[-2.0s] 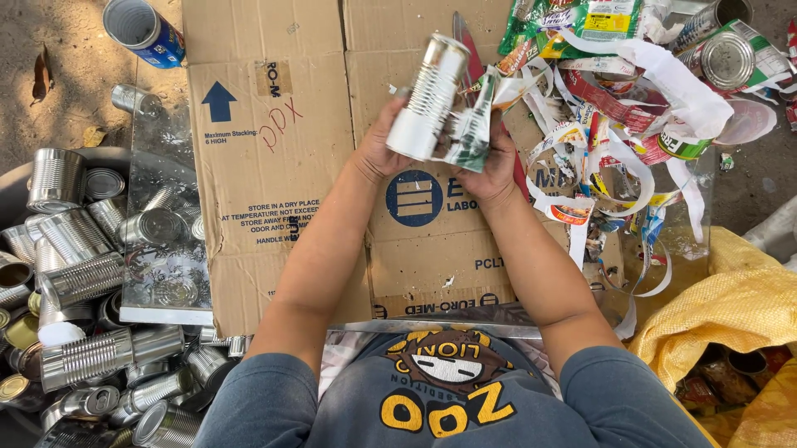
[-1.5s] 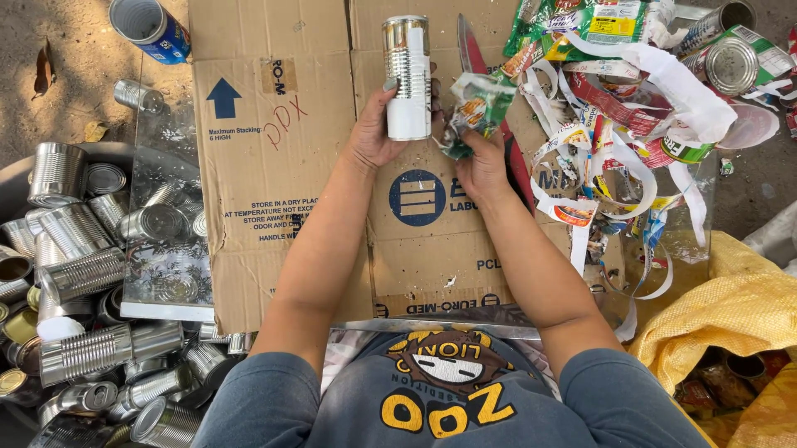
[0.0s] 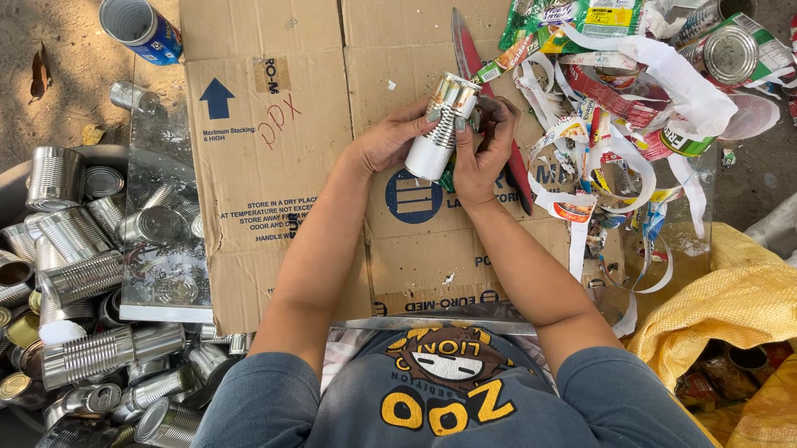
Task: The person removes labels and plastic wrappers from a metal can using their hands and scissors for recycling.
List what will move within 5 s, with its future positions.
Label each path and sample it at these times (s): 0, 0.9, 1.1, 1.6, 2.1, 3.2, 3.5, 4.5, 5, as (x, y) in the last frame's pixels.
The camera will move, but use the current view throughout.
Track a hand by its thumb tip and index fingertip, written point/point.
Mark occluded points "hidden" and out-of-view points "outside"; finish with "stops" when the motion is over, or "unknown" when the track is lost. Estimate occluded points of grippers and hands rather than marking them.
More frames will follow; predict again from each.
ribbed silver metal can: (442, 126) (443, 130) (442, 127) (443, 131) (443, 132) (437, 114) (410, 87) (435, 115) (441, 124)
green plastic wrapper label: (463, 149) (457, 168) (456, 168) (455, 173) (452, 173) (447, 164) (437, 122) (458, 133) (459, 141)
white paper label strip: (427, 159) (428, 163) (429, 161) (425, 164) (424, 164) (423, 147) (403, 122) (422, 150) (426, 157)
left hand: (435, 116)/(447, 106) (441, 124)/(450, 113) (440, 119)/(449, 107) (444, 124)/(445, 116) (444, 125)/(444, 118) (427, 100)/(437, 106) (393, 74)/(420, 75) (428, 117)/(438, 105) (441, 130)/(447, 103)
right hand: (462, 118)/(484, 101) (485, 113)/(481, 117) (482, 113)/(482, 116) (486, 113)/(480, 119) (487, 111)/(481, 120) (459, 130)/(456, 135) (444, 141)/(447, 137) (447, 126)/(461, 111) (471, 116)/(469, 118)

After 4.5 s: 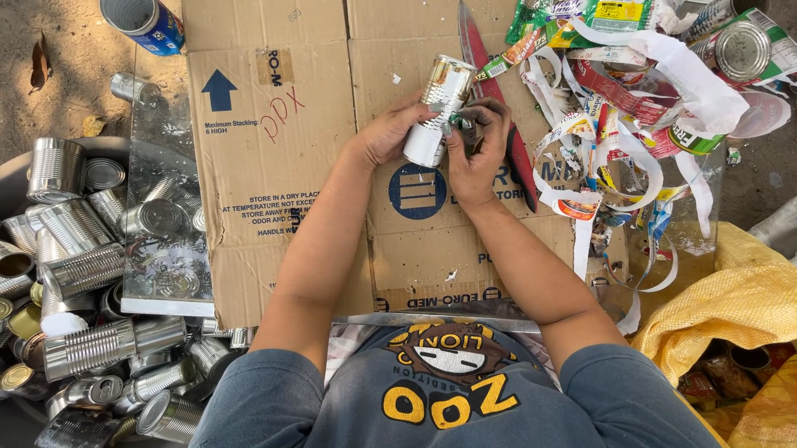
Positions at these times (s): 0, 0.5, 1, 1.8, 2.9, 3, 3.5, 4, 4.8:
ribbed silver metal can: (438, 111) (444, 121) (443, 118) (411, 74) (416, 85) (418, 89) (424, 93) (423, 85) (399, 85)
green plastic wrapper label: (462, 129) (463, 138) (460, 140) (426, 153) (428, 183) (427, 184) (431, 186) stops
white paper label strip: (425, 147) (429, 154) (428, 152) (410, 112) (407, 123) (411, 127) stops
left hand: (431, 113)/(441, 101) (444, 126)/(450, 99) (444, 116)/(450, 103) (395, 67)/(428, 65) (402, 78)/(425, 71) (407, 84)/(430, 84) (408, 78)/(438, 79) (411, 82)/(431, 61) (401, 82)/(402, 66)
right hand: (450, 122)/(465, 108) (475, 112)/(474, 114) (474, 113)/(471, 122) (441, 134)/(455, 132) (444, 136)/(445, 127) (438, 132)/(456, 102) (450, 131)/(449, 128) (457, 127)/(453, 130) (431, 140)/(434, 122)

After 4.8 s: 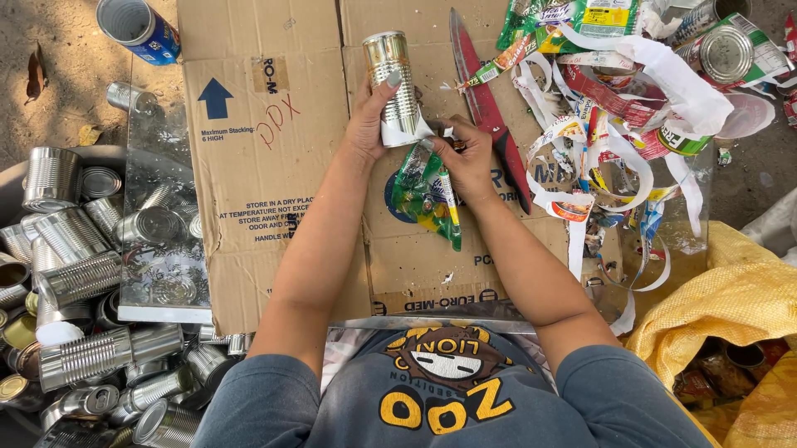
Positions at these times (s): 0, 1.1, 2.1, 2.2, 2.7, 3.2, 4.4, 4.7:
ribbed silver metal can: (394, 88) (403, 99) (412, 81) (413, 84) (418, 81) (420, 86) stops
green plastic wrapper label: (426, 192) (426, 195) (417, 205) stops
white paper label strip: (411, 129) (448, 122) (465, 129) (462, 134) (454, 126) (446, 129) (468, 118) (469, 115)
left hand: (396, 85)/(397, 70) (415, 91)/(398, 70) (397, 78)/(402, 56) (402, 82)/(402, 69) (415, 95)/(409, 70) (422, 98)/(418, 77) (423, 116)/(423, 67) (428, 106)/(411, 53)
right hand: (426, 142)/(429, 125) (431, 133)/(447, 102) (428, 145)/(453, 91) (420, 143)/(451, 90) (441, 130)/(461, 92) (445, 131)/(442, 118) (460, 120)/(462, 108) (462, 123)/(464, 102)

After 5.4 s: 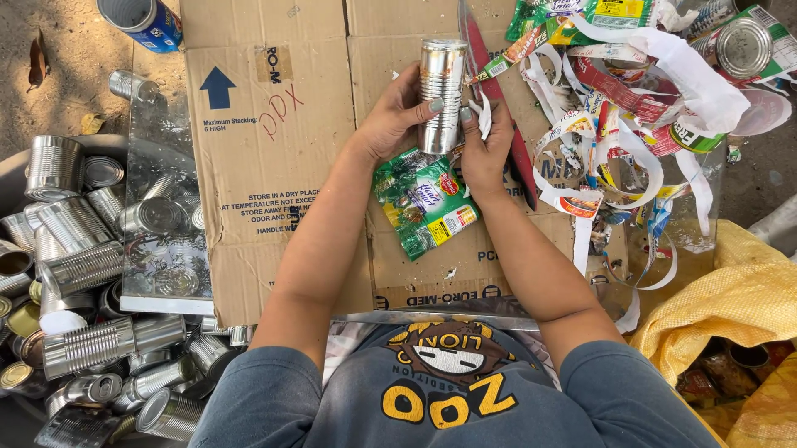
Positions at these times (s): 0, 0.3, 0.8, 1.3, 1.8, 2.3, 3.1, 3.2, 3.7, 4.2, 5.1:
ribbed silver metal can: (441, 97) (441, 93) (442, 98) (422, 80) (414, 70) (424, 86) (439, 114) (439, 115) (438, 112) (440, 118) (411, 81)
white paper label strip: (482, 116) (483, 114) (476, 117) (485, 123) (465, 128) (481, 123) (473, 122) (470, 125) (484, 129) (478, 131) (463, 110)
left hand: (440, 111)/(444, 67) (426, 92)/(439, 69) (434, 101)/(440, 67) (412, 81)/(419, 54) (407, 87)/(405, 40) (420, 106)/(422, 66) (435, 108)/(444, 92) (437, 113)/(443, 95) (436, 106)/(444, 94) (441, 113)/(446, 97) (400, 63)/(422, 66)
right hand: (466, 116)/(471, 104) (479, 112)/(470, 105) (458, 109)/(457, 105) (472, 117)/(463, 131) (428, 130)/(448, 90) (452, 118)/(470, 85) (463, 117)/(457, 111) (465, 116)/(456, 118) (475, 117)/(465, 126) (465, 117)/(458, 128) (457, 120)/(463, 86)

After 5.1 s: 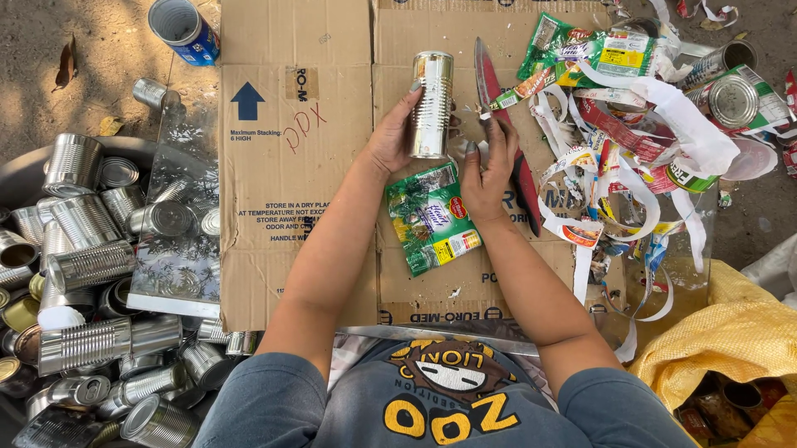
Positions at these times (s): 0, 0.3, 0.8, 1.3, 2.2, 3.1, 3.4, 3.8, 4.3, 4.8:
ribbed silver metal can: (431, 105) (439, 115) (451, 146) (449, 150) (452, 149) (451, 149) (452, 139) (413, 91) (414, 98) (448, 137)
red-bladed knife: (506, 132) (506, 132) (506, 132) (506, 132) (506, 132) (506, 132) (506, 132) (506, 132) (502, 136) (562, 187)
white paper label strip: (478, 134) (480, 133) (496, 148) (499, 139) (496, 146) (491, 146) (492, 139) (480, 129) (491, 253) (491, 253)
left hand: (422, 87)/(442, 92) (431, 97)/(450, 94) (449, 131)/(462, 113) (452, 139)/(459, 123) (460, 136)/(464, 124) (460, 135)/(462, 124) (456, 122)/(460, 116) (395, 78)/(420, 72) (396, 83)/(422, 87) (438, 120)/(452, 125)
right hand: (472, 143)/(480, 113) (453, 153)/(475, 113) (469, 145)/(467, 136) (483, 134)/(492, 128) (494, 134)/(498, 133) (491, 129)/(496, 127) (487, 137)/(484, 150) (466, 149)/(490, 124) (505, 169)/(524, 136) (545, 217)/(556, 204)

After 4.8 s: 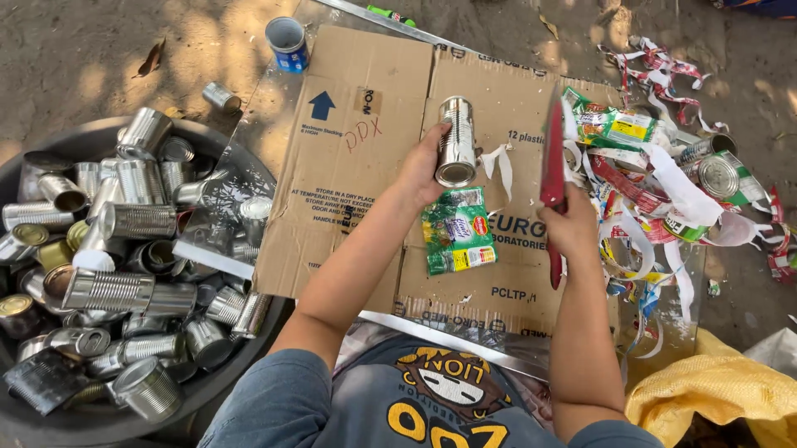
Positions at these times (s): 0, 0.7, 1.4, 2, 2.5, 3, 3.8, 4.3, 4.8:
ribbed silver metal can: (456, 141) (442, 138) (399, 174) (389, 173) (412, 168) (434, 168) (440, 161) (444, 162) (453, 157)
red-bladed knife: (553, 180) (491, 149) (444, 157) (435, 160) (465, 155) (491, 153) (522, 169) (494, 164) (506, 172)
left hand: (447, 125)/(459, 131) (422, 139)/(445, 120) (390, 183)/(377, 154) (385, 181)/(363, 155) (401, 182)/(396, 150) (426, 179)/(406, 147) (425, 164)/(437, 151) (436, 163)/(438, 159) (435, 156)/(454, 141)
right hand: (541, 214)/(551, 203) (496, 171)/(494, 168) (461, 192)/(459, 195) (450, 199)/(449, 198) (478, 192)/(474, 191) (502, 192)/(494, 195) (472, 210)/(548, 160) (492, 203)/(509, 175) (497, 194)/(517, 167)

